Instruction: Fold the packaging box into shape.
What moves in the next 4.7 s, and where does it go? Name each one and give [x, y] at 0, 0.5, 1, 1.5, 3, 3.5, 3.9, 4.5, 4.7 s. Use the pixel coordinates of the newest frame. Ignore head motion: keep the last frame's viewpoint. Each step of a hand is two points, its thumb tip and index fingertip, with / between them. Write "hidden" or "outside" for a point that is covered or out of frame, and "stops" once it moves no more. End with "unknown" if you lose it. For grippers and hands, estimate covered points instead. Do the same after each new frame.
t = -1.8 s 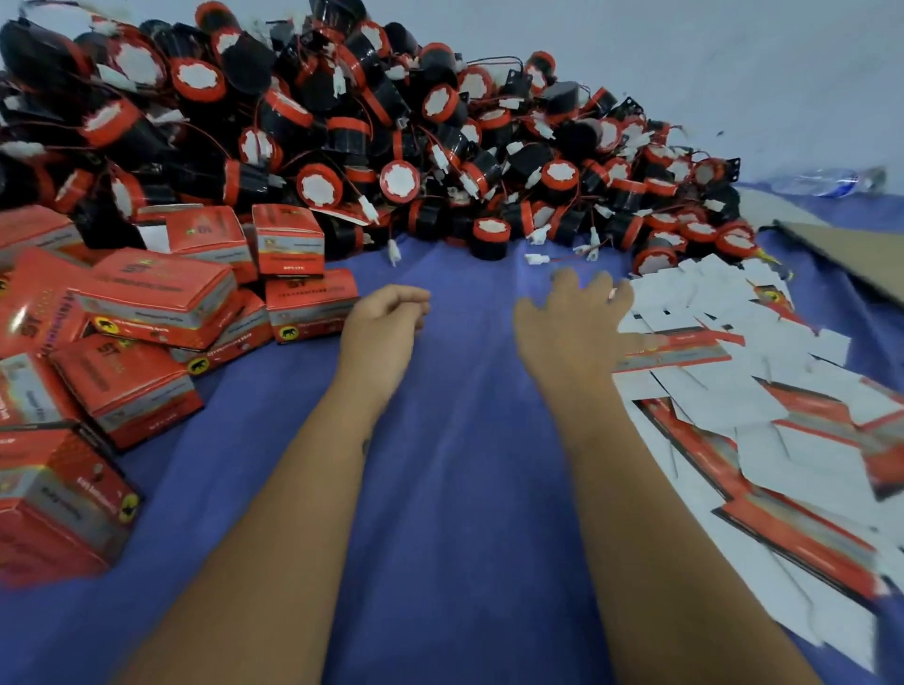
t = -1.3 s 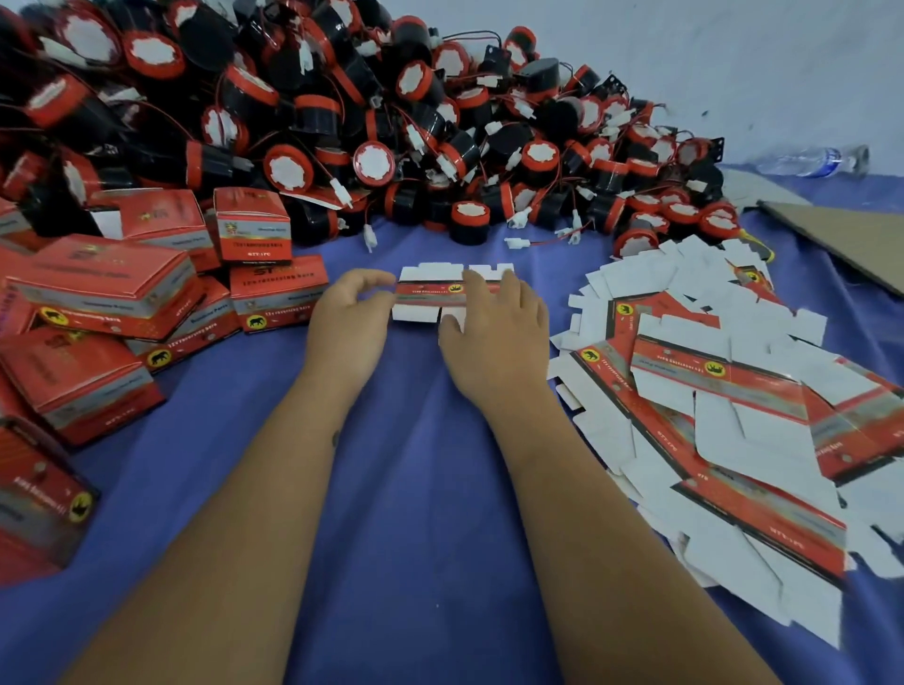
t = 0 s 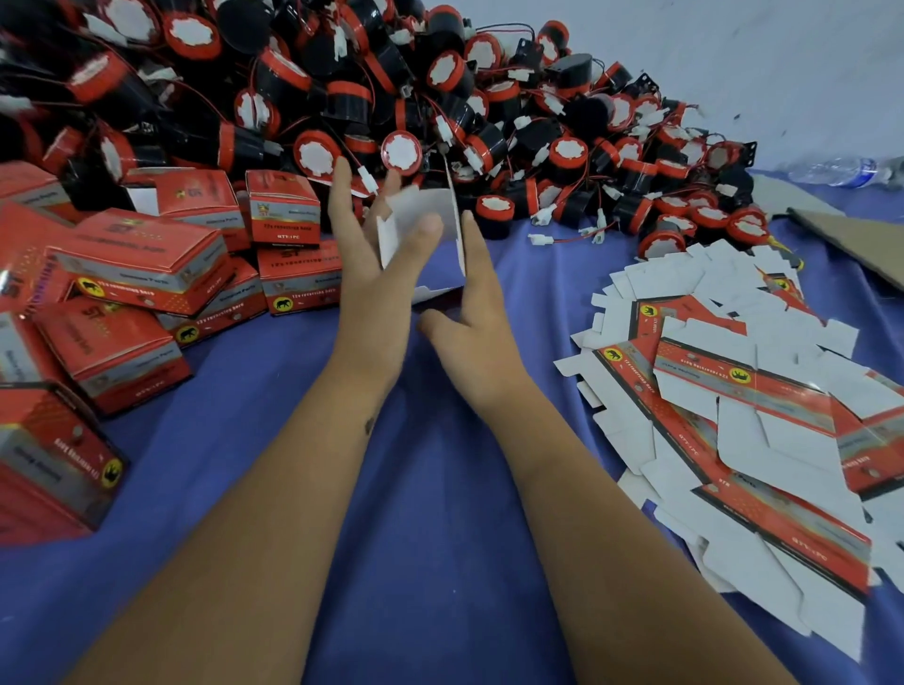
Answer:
red packaging box: [421, 243] [446, 219] [443, 235] [450, 266] [453, 273] [453, 292] [449, 273] [457, 275] [457, 264]
left hand: [438, 223]/[350, 168] [486, 280]/[406, 192] [433, 251]/[431, 205] [409, 247]/[436, 204] [414, 253]/[426, 217] [425, 261]/[452, 267] [425, 259]/[417, 210] [427, 234]/[427, 241] [444, 253]/[397, 218]
right hand: [424, 314]/[453, 207] [447, 304]/[460, 222] [509, 239]/[508, 203] [475, 248]/[470, 231] [501, 238]/[465, 222] [484, 260]/[462, 245] [458, 273]/[477, 232] [503, 238]/[461, 238] [491, 256]/[465, 232]

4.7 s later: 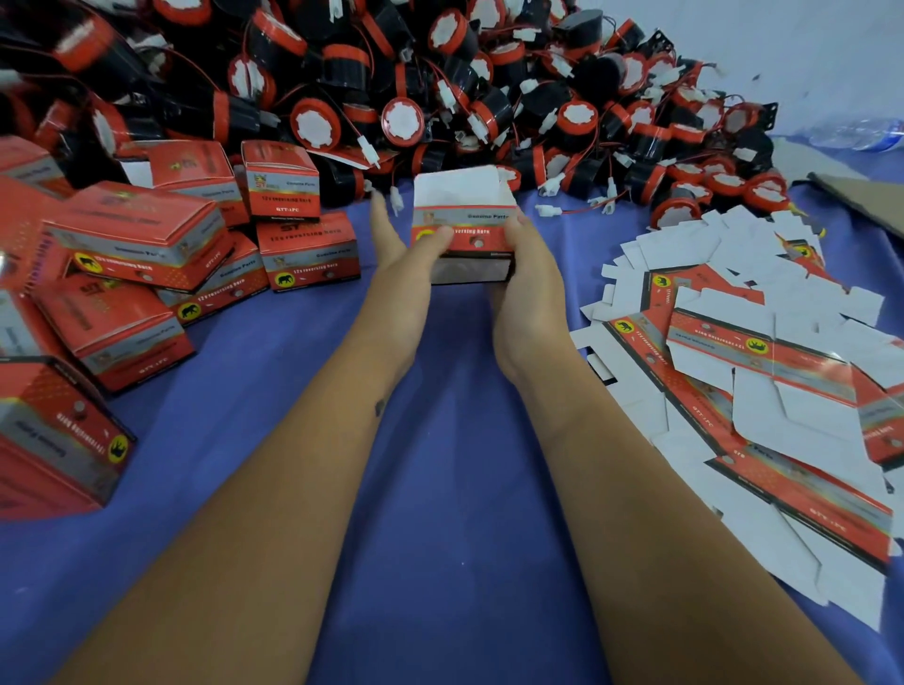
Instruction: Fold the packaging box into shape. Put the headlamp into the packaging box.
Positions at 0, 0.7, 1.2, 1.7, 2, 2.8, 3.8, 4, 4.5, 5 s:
red packaging box: [462, 233] [454, 190] [392, 154] [400, 151] [395, 159] [435, 220] [427, 223] [425, 224] [441, 230] [445, 234]
black and red headlamp: [675, 213] [675, 213] [675, 213] [594, 223] [550, 258] [480, 199] [443, 235] [444, 234] [457, 235] [453, 241]
left hand: [448, 223]/[399, 188] [470, 215]/[422, 194] [397, 163]/[398, 176] [405, 157]/[386, 168] [407, 163]/[384, 178] [463, 266]/[427, 230] [445, 263]/[410, 222] [449, 262]/[406, 218] [462, 285]/[419, 227] [455, 287]/[424, 223]
right hand: [497, 226]/[470, 200] [563, 176]/[564, 164] [688, 137]/[704, 137] [535, 158]/[544, 163] [539, 138]/[530, 127] [476, 230]/[496, 154] [443, 224]/[449, 220] [453, 220]/[451, 225] [466, 226]/[463, 225] [451, 245]/[462, 222]

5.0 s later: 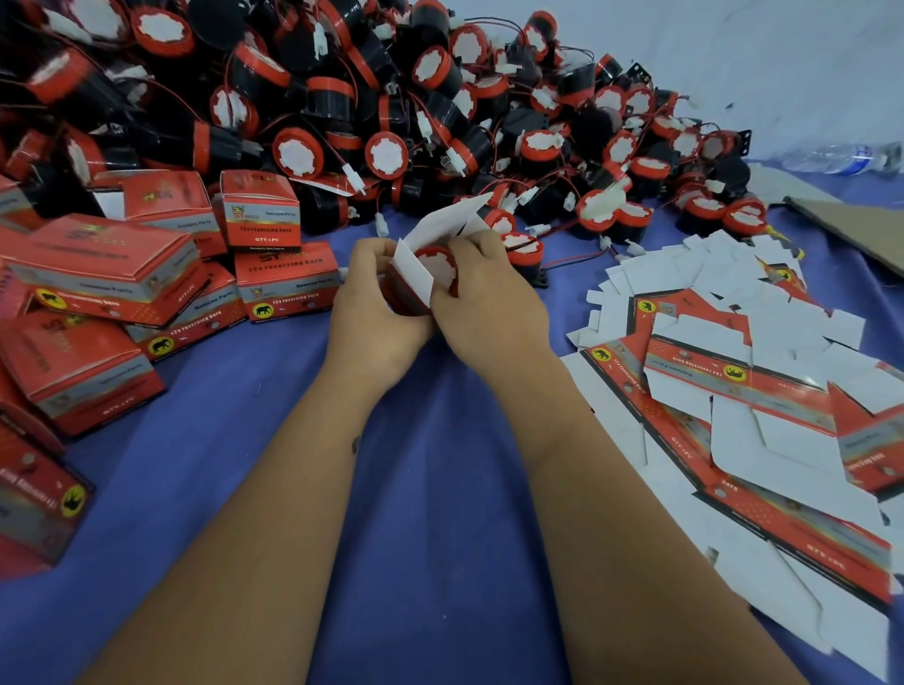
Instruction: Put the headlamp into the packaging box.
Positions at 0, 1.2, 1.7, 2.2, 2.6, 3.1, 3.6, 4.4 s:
red packaging box: [428, 263] [439, 262] [408, 256] [427, 279] [429, 289] [425, 284] [426, 282] [431, 290]
black and red headlamp: [436, 268] [432, 278] [402, 273] [407, 277] [409, 287] [411, 289] [408, 288] hidden
left hand: [439, 315]/[407, 252] [436, 322]/[419, 251] [405, 281]/[401, 243] [393, 278]/[402, 233] [411, 264]/[415, 241] [423, 284]/[413, 246] [426, 279]/[368, 244] [409, 291]/[387, 228]
right hand: [434, 274]/[445, 250] [455, 256]/[433, 254] [427, 268]/[421, 301] [496, 222]/[485, 214] [459, 215]/[426, 278] [456, 259]/[451, 226] [467, 294]/[458, 238] [447, 287]/[473, 227]

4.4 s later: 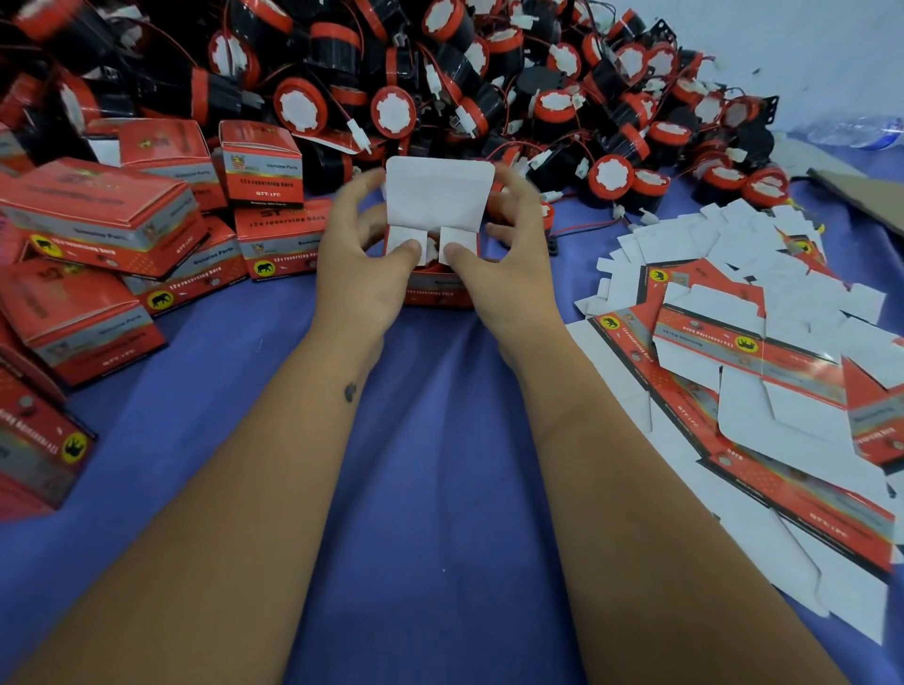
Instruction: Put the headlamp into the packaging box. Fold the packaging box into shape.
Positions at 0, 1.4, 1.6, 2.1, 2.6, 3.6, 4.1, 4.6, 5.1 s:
red packaging box: [436, 251] [436, 267] [438, 262] [438, 259] [438, 254] [390, 151] [25, 112] stops
red packaging box: [749, 350] [749, 350] [749, 350] [749, 350] [749, 350] [749, 350] [749, 350] [689, 330] [583, 294]
left hand: [414, 252]/[393, 184] [414, 248]/[430, 220] [418, 249]/[427, 215] [416, 261]/[419, 213] [405, 250]/[407, 214] [358, 245]/[385, 234] [377, 245]/[388, 247] [382, 249]/[417, 243] [405, 251]/[431, 242]
right hand: [454, 248]/[482, 186] [459, 255]/[444, 224] [466, 252]/[464, 227] [475, 254]/[467, 242] [472, 252]/[459, 236] [376, 184]/[428, 149] [340, 130]/[358, 88] [513, 261]/[544, 226] [507, 260]/[532, 245]

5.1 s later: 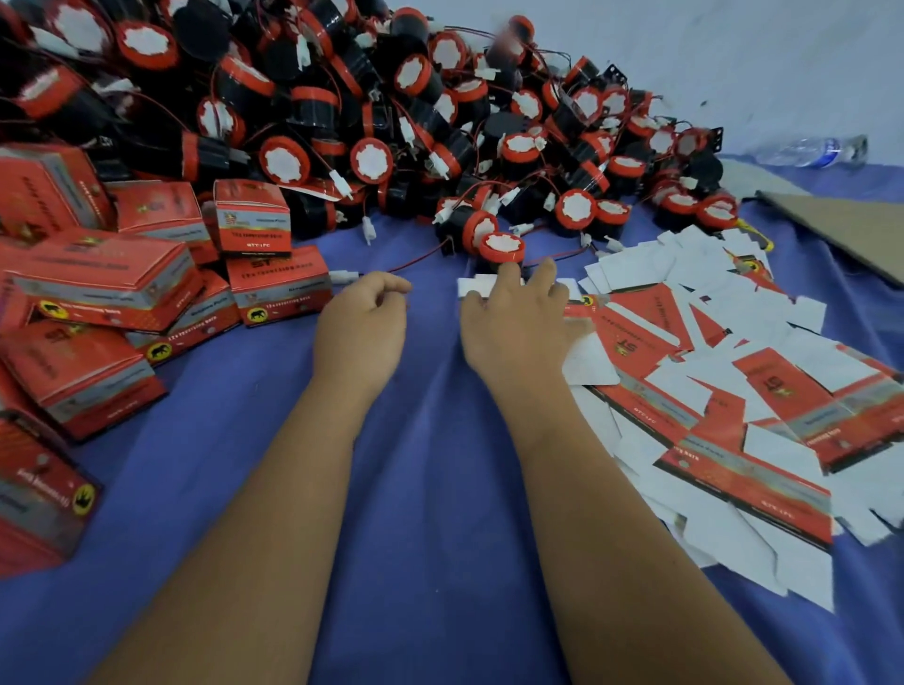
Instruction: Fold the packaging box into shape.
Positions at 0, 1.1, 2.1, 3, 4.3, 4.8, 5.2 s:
red packaging box: [554, 322] [379, 238] [407, 245] [418, 242] [426, 278] [423, 290] [417, 292]
left hand: [389, 290]/[413, 280] [369, 220]/[330, 205] [371, 224]/[361, 197] [443, 248]/[356, 169] [380, 260]/[391, 217] [383, 264]/[405, 261] [399, 278]/[396, 238]
right hand: [483, 294]/[507, 277] [411, 289]/[425, 233] [439, 248]/[442, 231] [437, 245]/[456, 210] [452, 230]/[432, 234] [430, 272]/[435, 247] [432, 279]/[436, 246]

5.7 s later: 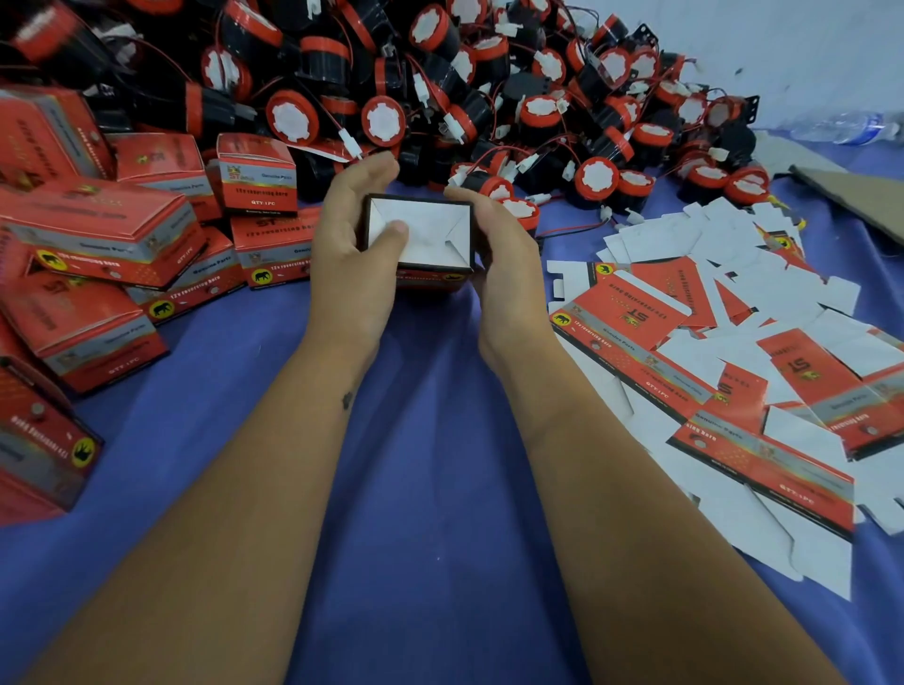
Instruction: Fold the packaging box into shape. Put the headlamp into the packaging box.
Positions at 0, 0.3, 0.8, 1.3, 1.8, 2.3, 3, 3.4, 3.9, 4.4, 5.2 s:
red packaging box: [420, 240] [436, 237] [386, 199] [387, 201] [421, 220] [420, 219] [416, 223] [414, 248] [418, 253] [426, 254] [419, 247]
black and red headlamp: [520, 215] [520, 215] [520, 215] [477, 221] [465, 196] [444, 214] [427, 245] [395, 249] [394, 253] [404, 258] [396, 257]
left hand: [401, 233]/[394, 164] [368, 183]/[423, 195] [403, 218]/[359, 205] [408, 224]/[355, 205] [449, 268]/[406, 218] [430, 277]/[403, 225] [435, 276]/[405, 230] [386, 267]/[396, 217] [424, 256]/[403, 209] [428, 253]/[412, 213] [425, 246]/[402, 209]
right hand: [465, 212]/[445, 194] [496, 190]/[458, 195] [526, 219]/[549, 190] [451, 236]/[492, 211] [439, 229]/[491, 156] [427, 254]/[446, 195] [429, 238]/[415, 240] [497, 210]/[503, 189] [487, 194]/[483, 170] [443, 229]/[437, 223] [451, 264]/[444, 211]

